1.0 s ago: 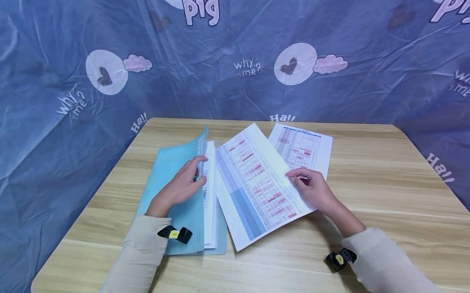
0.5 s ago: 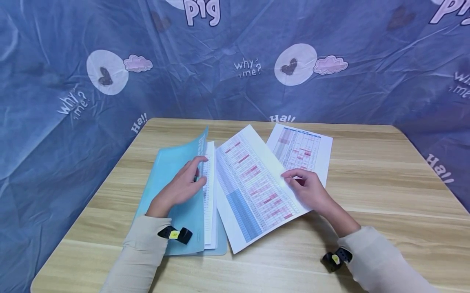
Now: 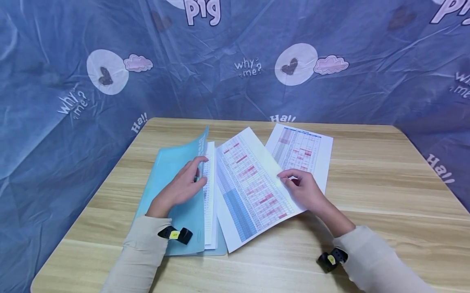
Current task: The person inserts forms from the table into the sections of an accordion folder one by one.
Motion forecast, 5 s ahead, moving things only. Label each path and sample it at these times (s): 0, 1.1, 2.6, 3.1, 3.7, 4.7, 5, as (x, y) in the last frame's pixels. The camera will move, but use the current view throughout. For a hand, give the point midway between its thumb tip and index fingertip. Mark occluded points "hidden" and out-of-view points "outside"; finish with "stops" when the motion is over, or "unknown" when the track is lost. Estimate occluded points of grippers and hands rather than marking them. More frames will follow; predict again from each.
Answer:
printed form with blue column and red cells: (251, 188) (244, 191) (238, 193) (237, 193) (234, 194) stops
right hand: (286, 180) (276, 181) (271, 195) (271, 195) (266, 199) stops

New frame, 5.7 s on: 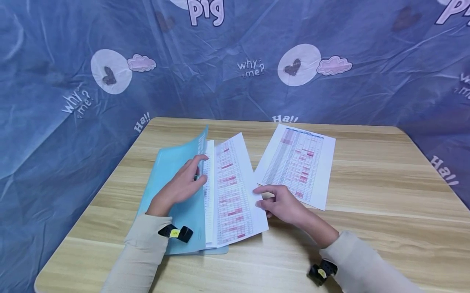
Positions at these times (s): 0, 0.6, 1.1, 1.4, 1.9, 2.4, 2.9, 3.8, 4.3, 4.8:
printed form with blue column and red cells: (228, 193) (226, 192) (225, 193) (224, 193) (222, 193) (220, 193) (219, 194) (215, 194) hidden hidden
right hand: (259, 201) (250, 203) (242, 205) (238, 205) (232, 206) (227, 198) (225, 197) (221, 196) (217, 197) (213, 197)

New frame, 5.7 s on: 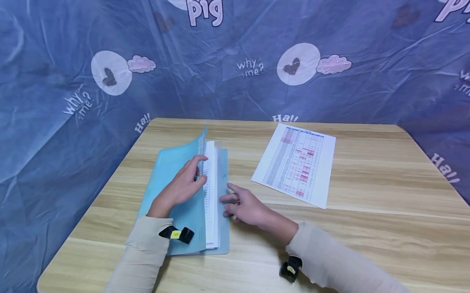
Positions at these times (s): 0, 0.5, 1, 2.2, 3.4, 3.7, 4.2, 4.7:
right hand: (230, 196) (257, 183) (292, 174) (330, 174) (334, 178) (331, 179) (331, 174) (329, 177)

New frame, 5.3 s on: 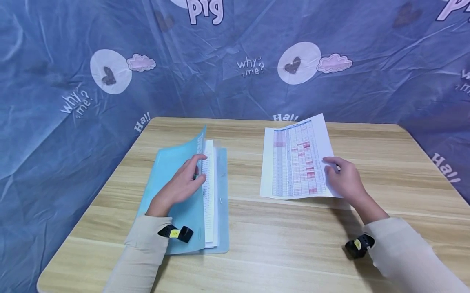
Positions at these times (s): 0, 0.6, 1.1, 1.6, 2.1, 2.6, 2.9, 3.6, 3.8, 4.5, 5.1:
printed form with blue header and red cells: (298, 160) (290, 158) (275, 168) (269, 176) (267, 176) (263, 178) (262, 178) (256, 181) (257, 181) (253, 183) (251, 186)
right hand: (333, 164) (326, 159) (311, 164) (304, 167) (301, 168) (298, 169) (295, 169) (289, 170) (289, 171) (284, 172) (281, 174)

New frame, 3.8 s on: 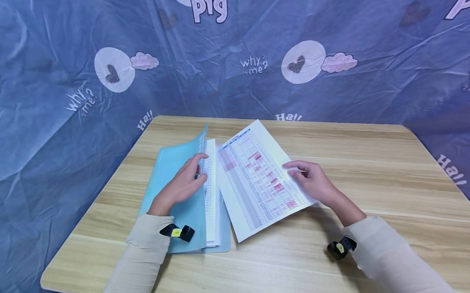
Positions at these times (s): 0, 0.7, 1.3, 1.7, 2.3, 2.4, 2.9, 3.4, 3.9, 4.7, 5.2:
printed form with blue header and red cells: (259, 181) (255, 183) (253, 185) (251, 187) (248, 189) (248, 190) (245, 192) (243, 194) stops
right hand: (291, 171) (287, 172) (284, 174) (281, 175) (277, 177) (276, 178) (273, 182) (274, 188) (272, 193) stops

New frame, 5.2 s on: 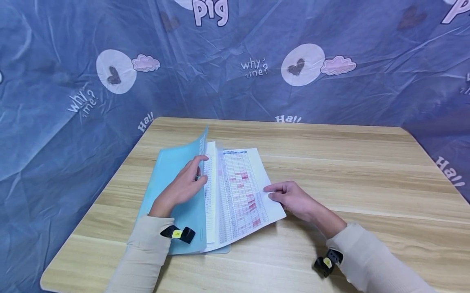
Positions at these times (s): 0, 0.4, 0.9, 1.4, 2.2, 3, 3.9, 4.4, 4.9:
printed form with blue header and red cells: (239, 195) (239, 195) (240, 196) (240, 196) (240, 193) (237, 194) (232, 194) (229, 194) (225, 194)
right hand: (272, 195) (272, 196) (271, 198) (271, 201) (272, 195) (269, 199) (253, 200) (243, 201) (233, 203)

